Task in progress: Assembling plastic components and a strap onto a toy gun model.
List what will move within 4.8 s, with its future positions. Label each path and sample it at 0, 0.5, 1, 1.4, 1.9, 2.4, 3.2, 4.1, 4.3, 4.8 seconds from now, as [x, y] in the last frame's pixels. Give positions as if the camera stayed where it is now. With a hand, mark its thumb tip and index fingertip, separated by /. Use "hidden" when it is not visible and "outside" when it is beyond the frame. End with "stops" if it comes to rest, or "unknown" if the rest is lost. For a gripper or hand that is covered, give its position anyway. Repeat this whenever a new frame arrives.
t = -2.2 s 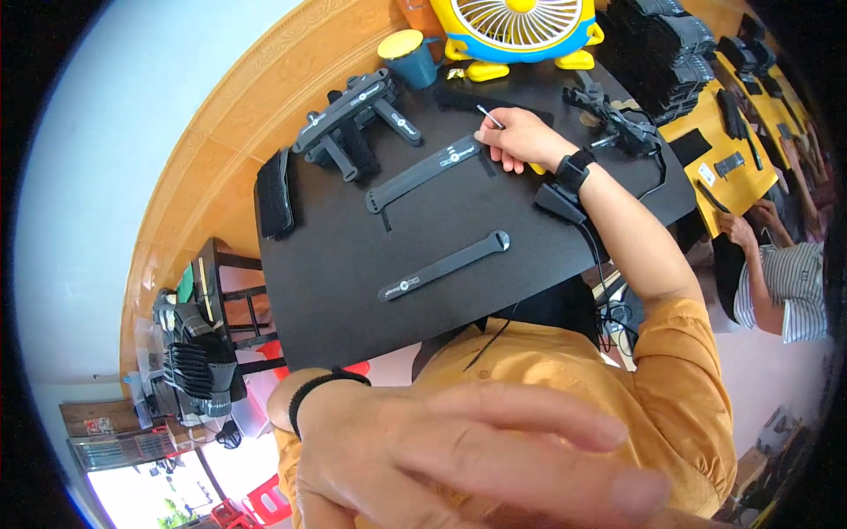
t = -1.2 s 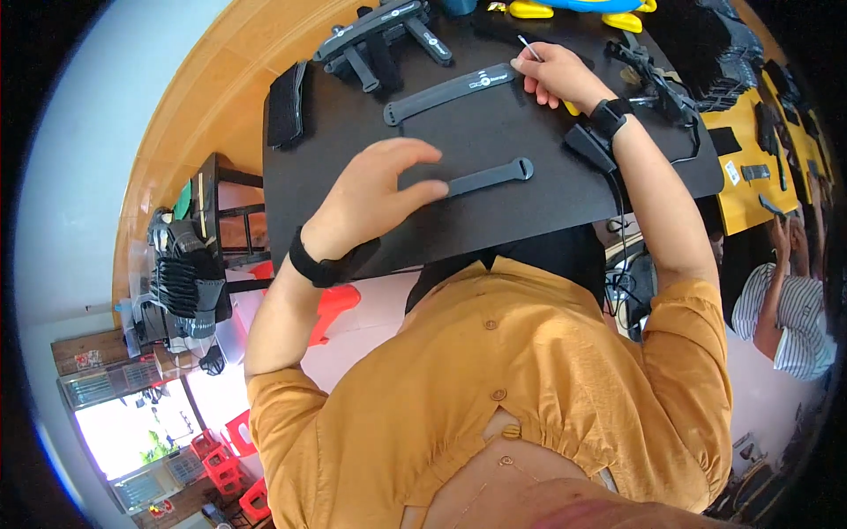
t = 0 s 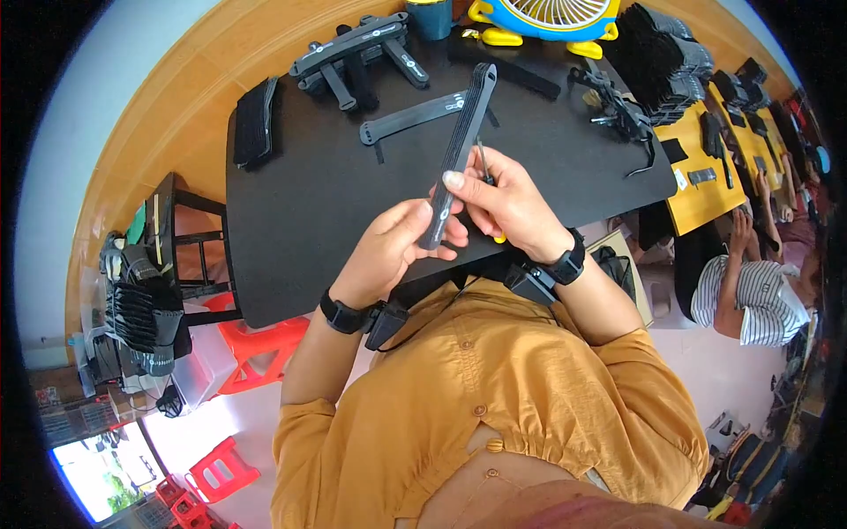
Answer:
stack of gray hook-and-loop straps: [459, 148] [363, 187] [359, 188] [352, 187] [349, 192] [349, 194] [355, 192] [357, 194] [346, 194] [370, 205]
yellow-handled screwdriver: [488, 181] [458, 189] [460, 229] [461, 230] [463, 233] [465, 237] [460, 237] [452, 247] [446, 247] [438, 246]
left hand: [427, 206]/[456, 208] [400, 203]/[420, 195] [399, 204]/[412, 185] [399, 204]/[410, 188] [398, 207]/[408, 189] [398, 207]/[406, 190] [402, 209]/[411, 193] [403, 218]/[407, 220] [398, 219]/[408, 226] [397, 222]/[406, 246]
right hand: [451, 178]/[452, 183] [452, 197]/[450, 190] [455, 229]/[449, 222] [456, 231]/[451, 232] [452, 225]/[452, 240] [454, 221]/[449, 239] [452, 225]/[449, 245] [446, 243]/[414, 206] [443, 240]/[408, 208] [435, 248]/[405, 221]

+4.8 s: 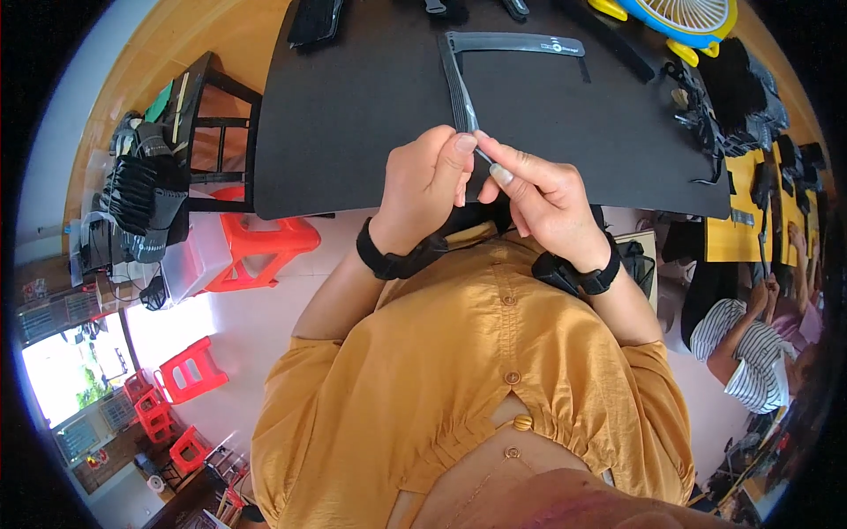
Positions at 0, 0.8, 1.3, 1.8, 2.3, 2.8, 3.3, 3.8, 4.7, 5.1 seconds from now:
stack of gray hook-and-loop straps: [461, 101] [437, 102] [459, 87] [456, 89] [432, 103] [401, 124] [416, 112] [454, 100] [475, 123] [482, 113]
yellow-handled screwdriver: [504, 176] [494, 164] [512, 163] [490, 166] [487, 166] [491, 163] [525, 166] [548, 138] [557, 138] [545, 170]
gray strap with white logo: hidden hidden hidden hidden hidden hidden hidden hidden [488, 166] [496, 144]
left hand: [466, 138]/[464, 167] [466, 131]/[460, 166] [445, 126]/[460, 159] [449, 134]/[459, 165] [458, 140]/[460, 175] [452, 145]/[452, 181] [457, 158]/[455, 192] [487, 183]/[462, 206] [502, 171]/[502, 145] [495, 147]/[504, 137]
right hand: [499, 177]/[477, 138] [492, 161]/[472, 132] [500, 157]/[483, 135] [488, 166]/[479, 152] [492, 160]/[468, 129] [484, 167]/[461, 144] [480, 161]/[468, 142] [511, 123]/[501, 127] [530, 121]/[516, 128] [501, 159]/[498, 139]

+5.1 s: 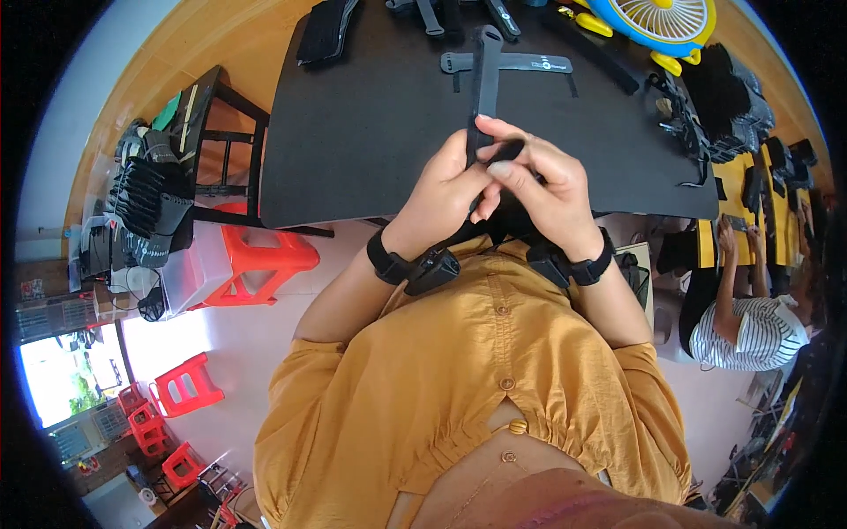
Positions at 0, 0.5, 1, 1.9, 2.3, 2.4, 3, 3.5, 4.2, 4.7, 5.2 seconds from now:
stack of gray hook-and-loop straps: [480, 127] [485, 174] [363, 106] [371, 90] stops
yellow-handled screwdriver: [539, 176] [647, 132] [647, 155] [604, 127] [609, 90] [607, 88] [606, 88] [603, 89] [603, 88] [600, 86] [621, 103]
gray strap with white logo: [494, 153] [585, 121] [589, 132] [512, 132] [509, 83] [508, 79] [509, 77] [508, 76] [507, 75] [506, 74] [506, 66]
left hand: [493, 158]/[501, 149] [461, 192]/[465, 188] [349, 114]/[340, 93] [448, 146]/[456, 148] [449, 84]/[442, 94] [452, 79]/[443, 89] [450, 78]/[436, 89] [445, 80]/[432, 92] [446, 79]/[431, 90] [439, 79]/[414, 90] [358, 126]/[338, 129]
right hand: [498, 167]/[495, 149] [671, 91]/[649, 86] [672, 119]/[646, 119] [574, 121]/[567, 120] [579, 89]/[581, 97] [577, 87]/[582, 96] [577, 86]/[583, 96] [572, 86]/[579, 97] [572, 85]/[579, 97] [573, 84]/[581, 93] [591, 91]/[589, 98]

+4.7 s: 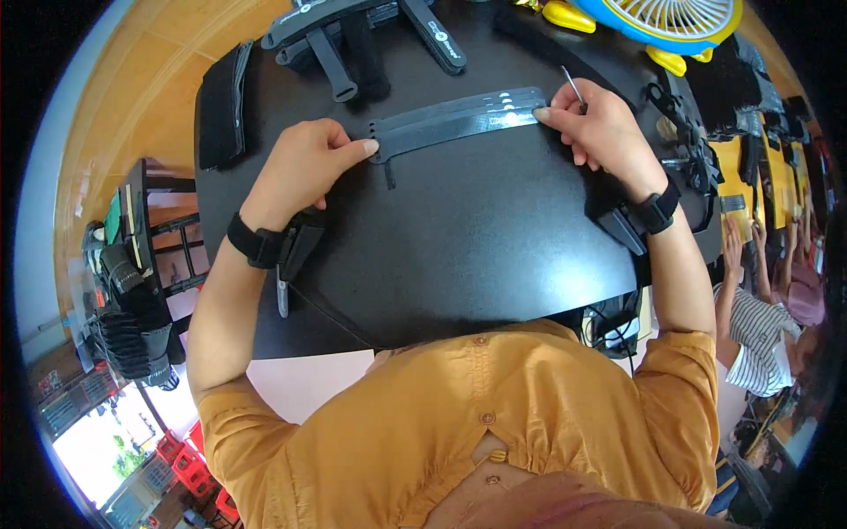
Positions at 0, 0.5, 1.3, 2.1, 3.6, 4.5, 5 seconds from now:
stack of gray hook-and-loop straps: [282, 286] [282, 286] [463, 300] [354, 250] [350, 268] [331, 287] [327, 289]
yellow-handled screwdriver: [584, 108] [617, 161] [503, 259] [479, 264] [472, 281] stops
left hand: [370, 145]/[344, 160] [293, 231]/[274, 232] [445, 289]/[467, 272] [401, 247]/[420, 213] [401, 248]/[417, 225] [403, 258]/[411, 238] [402, 258]/[409, 239]
right hand: [547, 110]/[559, 117] [575, 147]/[571, 148] [473, 243]/[438, 215] [470, 269]/[459, 252] [463, 284]/[456, 273] [460, 288]/[456, 283] [462, 283]/[459, 279]

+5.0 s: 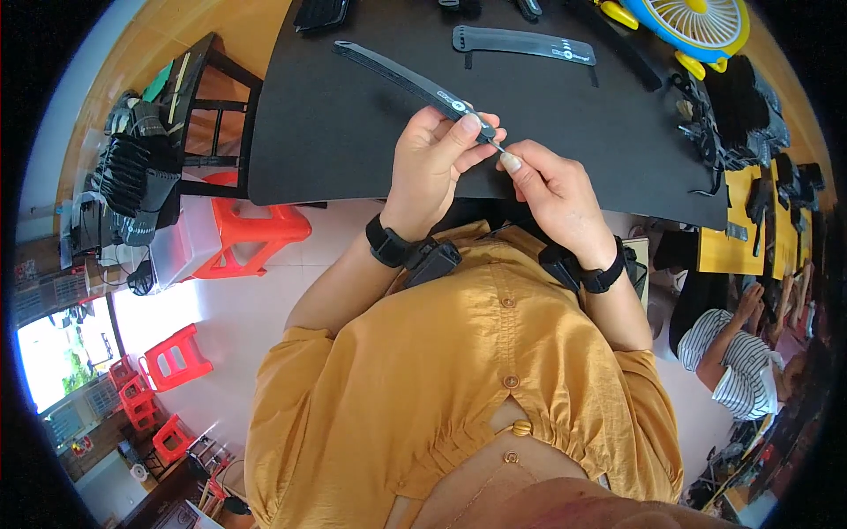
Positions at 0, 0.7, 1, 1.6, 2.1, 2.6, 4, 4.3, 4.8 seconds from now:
stack of gray hook-and-loop straps: [416, 83] [411, 84] [409, 84] [424, 89] [381, 108] [407, 99] [359, 114] [363, 112] [407, 97]
yellow-handled screwdriver: [515, 164] [515, 162] [515, 159] [494, 160] [481, 170] [492, 162] [491, 189] [476, 169] [485, 155]
left hand: [466, 118]/[473, 110] [472, 119]/[472, 112] [474, 119]/[474, 110] [458, 128]/[463, 153] [447, 149]/[448, 175] [449, 149]/[450, 185] [443, 166]/[434, 187] [433, 156]/[423, 189] [432, 134]/[433, 177]
right hand: [510, 163]/[505, 163] [508, 161]/[504, 161] [511, 154]/[504, 132] [503, 157]/[471, 127] [477, 161]/[452, 127] [486, 149]/[455, 132] [479, 171]/[444, 143] [489, 166]/[445, 140] [494, 161]/[456, 130]

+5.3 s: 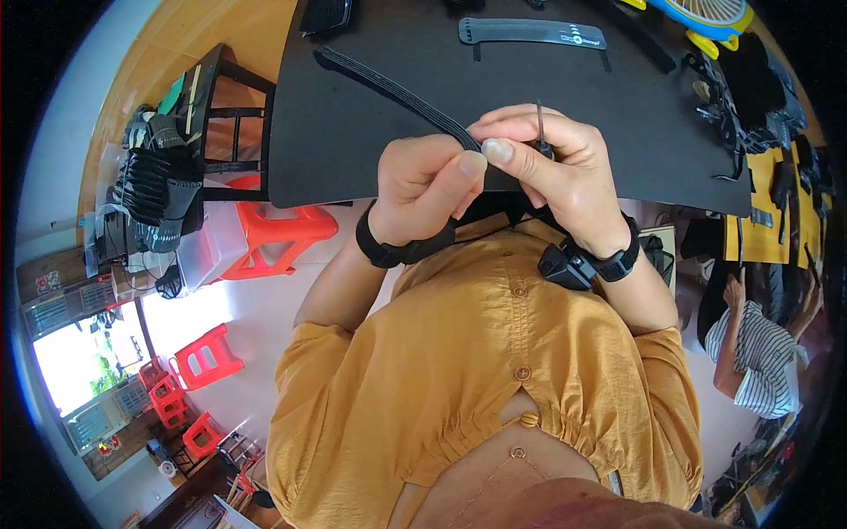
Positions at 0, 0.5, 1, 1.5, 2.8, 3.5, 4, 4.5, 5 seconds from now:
stack of gray hook-and-loop straps: [402, 97] [417, 100] [492, 71] [537, 120] [351, 92] stops
yellow-handled screwdriver: [544, 145] [560, 130] [555, 157] [618, 98] [639, 133] [649, 67] [649, 69] [643, 67] [635, 61]
gray strap with white logo: hidden hidden [498, 75] [543, 92] [532, 127] [537, 58] stops
left hand: [469, 155]/[459, 192] [506, 177]/[478, 201] [484, 137]/[495, 172] [524, 177]/[524, 173] [508, 150]/[502, 144] [473, 53]/[462, 65] [474, 53]/[457, 66] [468, 55]/[452, 70] [468, 52]/[449, 64]
right hand: [491, 151]/[482, 137] [508, 114]/[504, 114] [503, 151]/[505, 125] [584, 71]/[566, 72] [612, 106]/[597, 103] [616, 63]/[620, 72] [615, 67]/[621, 76] [609, 66]/[616, 76] [605, 58]/[616, 72]

